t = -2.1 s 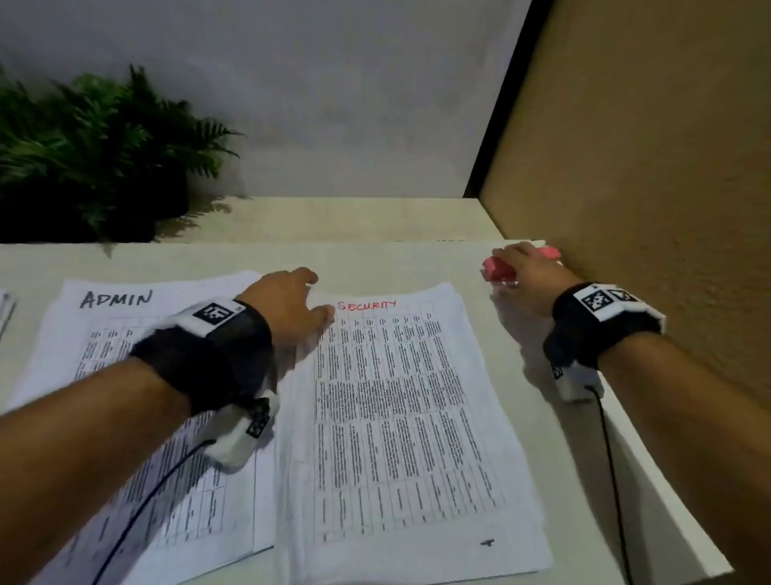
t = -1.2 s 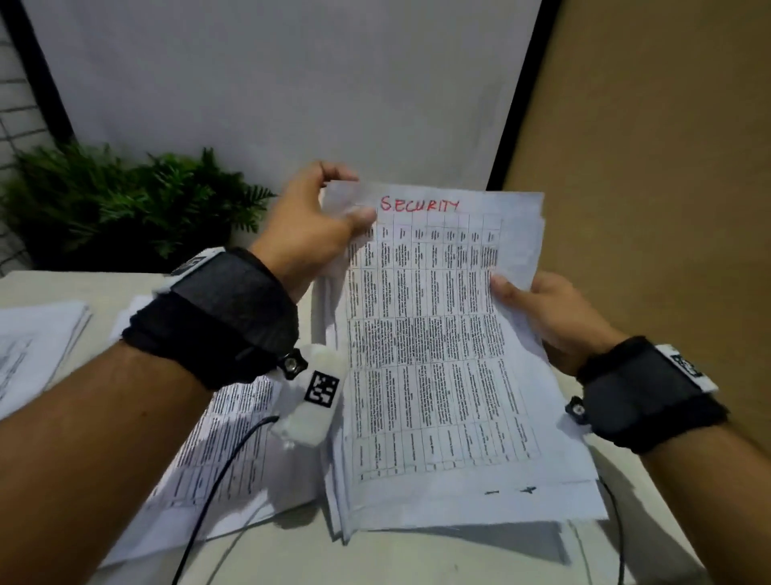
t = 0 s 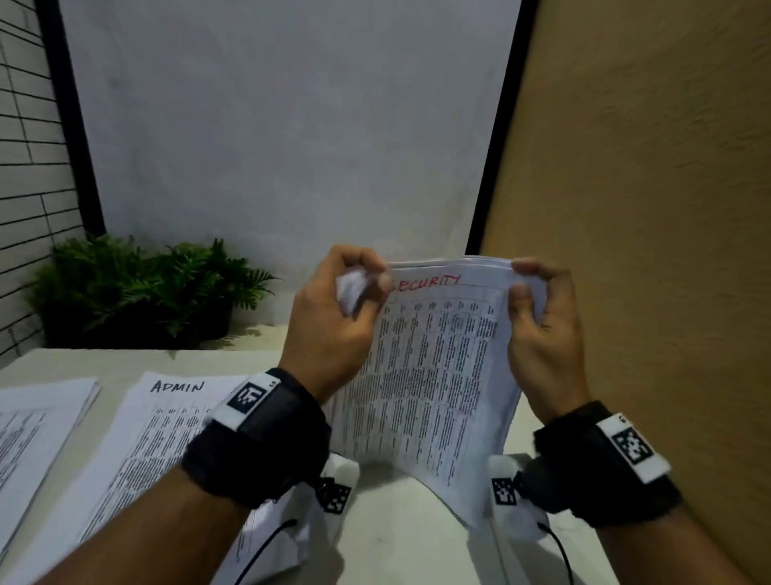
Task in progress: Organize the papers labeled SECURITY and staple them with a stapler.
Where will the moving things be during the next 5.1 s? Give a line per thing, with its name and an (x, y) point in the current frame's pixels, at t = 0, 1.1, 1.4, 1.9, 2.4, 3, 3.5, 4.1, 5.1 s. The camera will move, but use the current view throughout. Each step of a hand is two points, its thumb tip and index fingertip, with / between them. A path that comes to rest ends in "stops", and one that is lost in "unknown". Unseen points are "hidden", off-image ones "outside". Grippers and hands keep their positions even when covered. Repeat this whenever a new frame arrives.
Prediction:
paper stack labeled SECURITY: (428, 380) (417, 377) (416, 375) (411, 376) (405, 363) (395, 354) (399, 358) (415, 365) (361, 364)
pink stapler: hidden hidden hidden hidden hidden hidden (492, 400) (622, 167) (351, 215)
left hand: (391, 278)/(383, 273) (375, 258)/(356, 263) (367, 257)/(352, 255) (376, 304)/(335, 252) (364, 308)/(355, 269) (353, 301)/(361, 300) (353, 302)/(356, 299) (361, 304)/(365, 301) (331, 290)/(341, 279)
right hand: (510, 284)/(513, 266) (488, 279)/(505, 259) (496, 273)/(516, 252) (497, 292)/(504, 296) (489, 284)/(486, 272) (492, 376)/(481, 376) (479, 410)/(491, 399) (620, 121)/(600, 134) (337, 190)/(354, 166)

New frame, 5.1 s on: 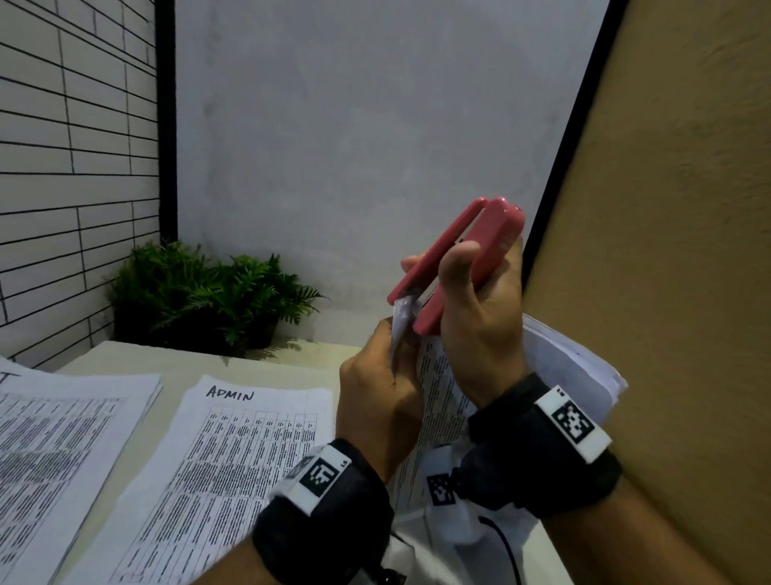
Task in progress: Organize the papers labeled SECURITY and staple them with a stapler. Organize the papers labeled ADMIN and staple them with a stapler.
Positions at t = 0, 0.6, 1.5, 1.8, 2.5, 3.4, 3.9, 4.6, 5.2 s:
paper stack labeled SECURITY: (441, 404) (445, 408) (449, 400) (441, 403) (451, 419) (456, 504) (379, 497) stops
paper stack labeled ADMIN: (223, 482) (223, 482) (223, 482) (223, 482) (223, 482) (223, 482) (223, 482) (229, 504) (229, 467)
pink stapler: (458, 263) (444, 265) (443, 254) (446, 253) (577, 320) (546, 491) (516, 433) (345, 461) (339, 452)
left hand: (412, 326)/(419, 315) (409, 331)/(421, 350) (421, 321)/(393, 268) (422, 324)/(395, 275) (371, 298)/(367, 290) (405, 461)/(382, 439) (327, 413)/(318, 387) (196, 445)/(171, 450) (191, 420)/(201, 403)
right hand: (462, 245)/(457, 215) (442, 236)/(433, 218) (411, 221)/(422, 234) (405, 217)/(417, 244) (525, 316)/(549, 304) (526, 497)/(531, 494) (496, 444)/(501, 440) (317, 465)/(327, 463) (310, 449)/(323, 448)

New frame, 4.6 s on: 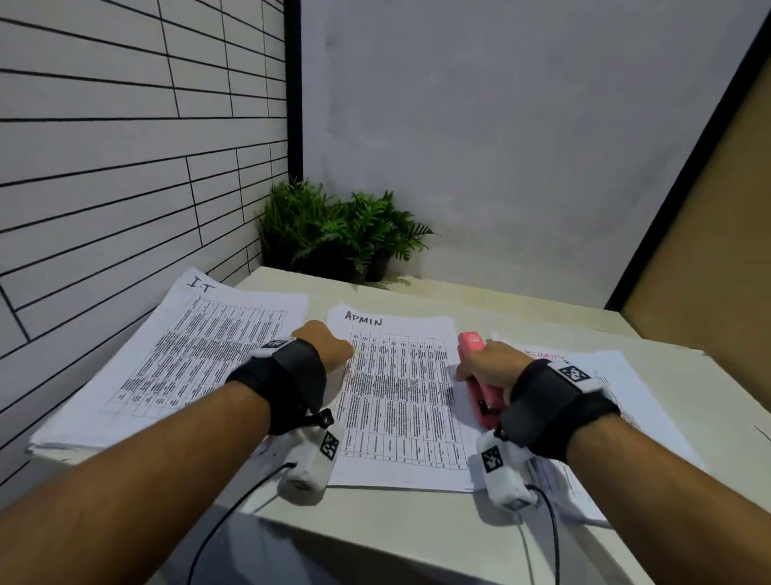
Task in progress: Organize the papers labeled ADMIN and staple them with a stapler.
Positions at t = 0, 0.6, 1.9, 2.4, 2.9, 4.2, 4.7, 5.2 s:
paper stack labeled ADMIN: (395, 392) (395, 362) (416, 286) (417, 292) (409, 292) (369, 270) (381, 271) (375, 273)
pink stapler: (479, 376) (472, 368) (531, 270) (527, 273) (529, 270) (411, 86) (401, 112) (393, 101)
left hand: (353, 348)/(332, 351) (350, 327)/(354, 315) (367, 173)/(376, 156) (360, 172)/(382, 187) (355, 200)/(371, 210) (356, 200)/(371, 227) (361, 199)/(372, 235) (362, 211)/(372, 234)
right hand: (453, 376)/(462, 376) (446, 363)/(456, 364) (493, 267)/(518, 251) (488, 272)/(513, 254) (489, 271)/(513, 249) (397, 6)/(389, 31) (366, 60)/(379, 66) (354, 25)/(357, 89)

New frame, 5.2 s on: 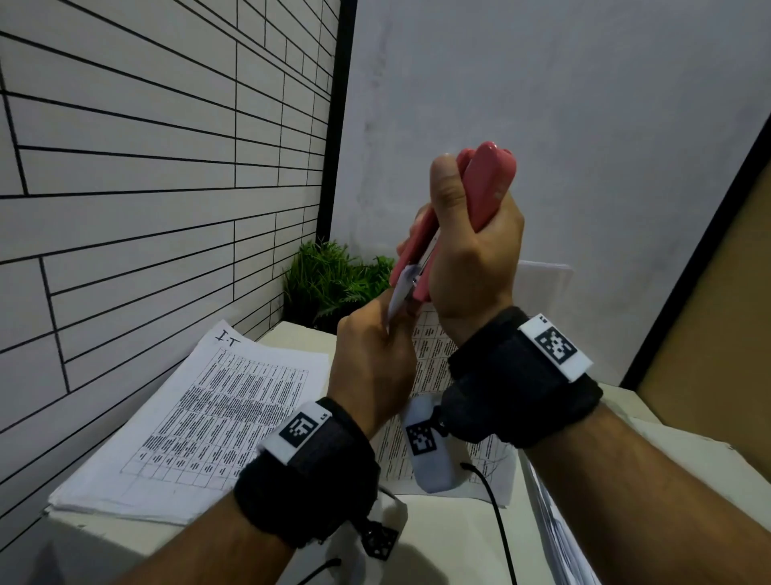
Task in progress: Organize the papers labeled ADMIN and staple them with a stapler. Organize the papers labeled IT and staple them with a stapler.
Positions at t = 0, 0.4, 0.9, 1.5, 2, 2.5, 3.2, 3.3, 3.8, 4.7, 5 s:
paper stack labeled ADMIN: (436, 368) (440, 369) (402, 366) (433, 445) (443, 485) (346, 478) stops
paper stack labeled IT: (207, 422) (207, 422) (207, 422) (207, 422) (207, 422) (207, 422) (234, 462) (234, 459) (228, 390) (196, 354) (196, 349)
pink stapler: (460, 217) (475, 215) (576, 242) (534, 424) (532, 469) (477, 438) (348, 455) (350, 455) (371, 382) (357, 304) (350, 306)
left hand: (413, 298)/(421, 320) (420, 298)/(419, 329) (336, 244)/(355, 258) (388, 400)/(383, 392) (385, 448)/(374, 426) (248, 392)/(229, 365) (223, 450)/(186, 435) (219, 438)/(184, 430) (200, 364)/(201, 356) (162, 235)/(136, 189) (168, 234)/(162, 206)
right hand: (438, 164)/(425, 201) (444, 163)/(440, 205) (524, 218)/(542, 228) (495, 411)/(507, 416) (507, 467)/(514, 464) (446, 429)/(449, 424) (319, 449)/(326, 447) (321, 450)/(327, 448) (343, 362)/(357, 371) (318, 307)/(338, 291) (312, 307)/(332, 291)

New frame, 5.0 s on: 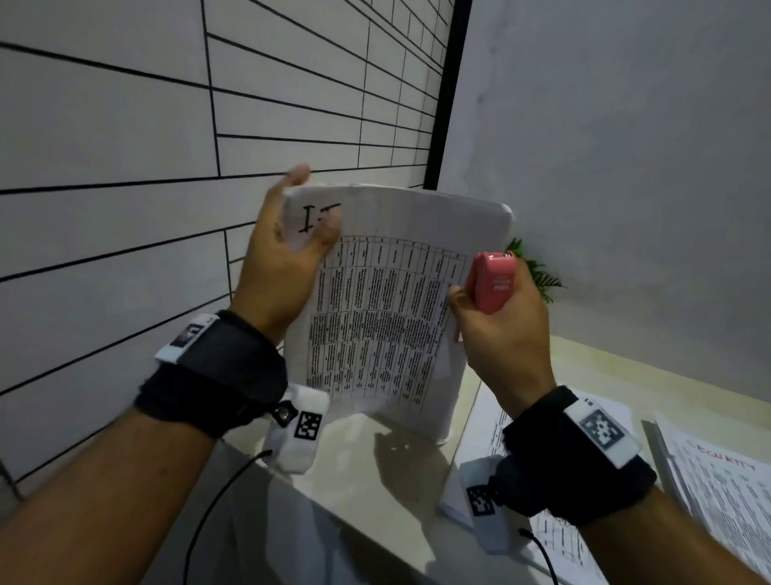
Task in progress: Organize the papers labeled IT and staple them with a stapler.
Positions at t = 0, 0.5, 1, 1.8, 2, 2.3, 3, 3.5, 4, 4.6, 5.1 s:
paper stack labeled IT: (385, 314) (376, 305) (436, 307) (430, 318) (424, 322) (416, 322) (398, 311) (409, 339) (402, 385) (379, 409) (420, 401)
pink stapler: (490, 285) (500, 275) (579, 156) (502, 178) (493, 179) (479, 183) (573, 150) (560, 322) (523, 364) (470, 401) (501, 387)
left hand: (332, 210)/(327, 184) (325, 235)/(336, 246) (411, 267)/(418, 287) (413, 276)/(424, 266) (418, 272)/(425, 281) (412, 272)/(416, 282) (368, 235)/(374, 261) (341, 204)/(344, 214) (355, 355)/(340, 328) (318, 379)/(337, 346) (420, 397)/(417, 364)
right hand: (450, 284)/(471, 269) (460, 280)/(489, 249) (557, 127)/(574, 122) (489, 128)/(484, 140) (492, 120)/(465, 150) (491, 113)/(451, 154) (564, 84)/(546, 98) (498, 307)/(513, 313) (466, 354)/(473, 355) (450, 399)/(454, 391) (468, 363)/(480, 368)

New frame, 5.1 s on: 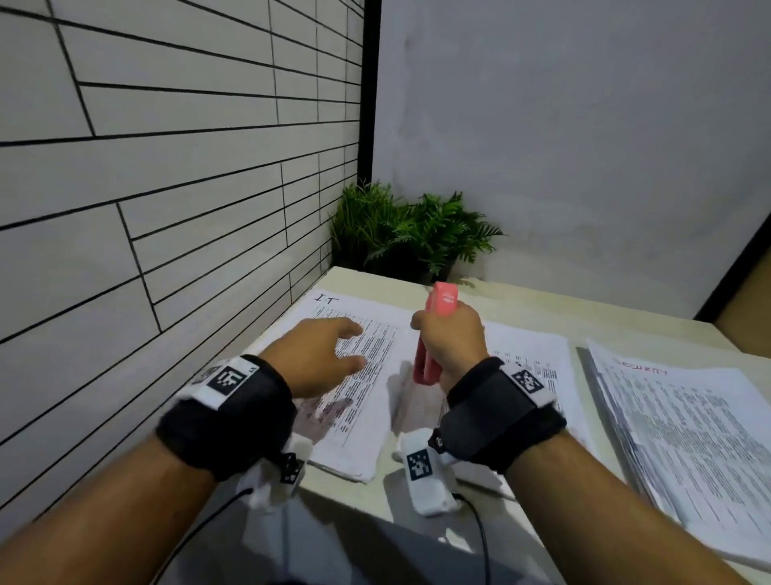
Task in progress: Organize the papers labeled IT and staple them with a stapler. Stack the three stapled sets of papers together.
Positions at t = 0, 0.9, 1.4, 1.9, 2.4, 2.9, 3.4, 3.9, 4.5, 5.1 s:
paper stack labeled SECURITY: (687, 434) (687, 434) (689, 447) (692, 452) (691, 441) (556, 370) (490, 396) (498, 402) (499, 312) (336, 370)
pink stapler: (436, 332) outside outside outside outside outside outside outside outside hidden
left hand: (366, 356)/(362, 325) (554, 382)/(537, 352) (644, 406)/(601, 404) (637, 441)/(625, 422) (629, 405)/(647, 413) (497, 356)/(513, 347) (438, 387)/(435, 377) (445, 390)/(436, 383) (432, 305)/(433, 282) (273, 354)/(277, 342)
right hand: (410, 316)/(423, 319) outside outside outside outside (642, 388)/(656, 419) (557, 382)/(567, 398) (544, 393)/(571, 411) (550, 343)/(544, 336) (372, 357)/(390, 378)

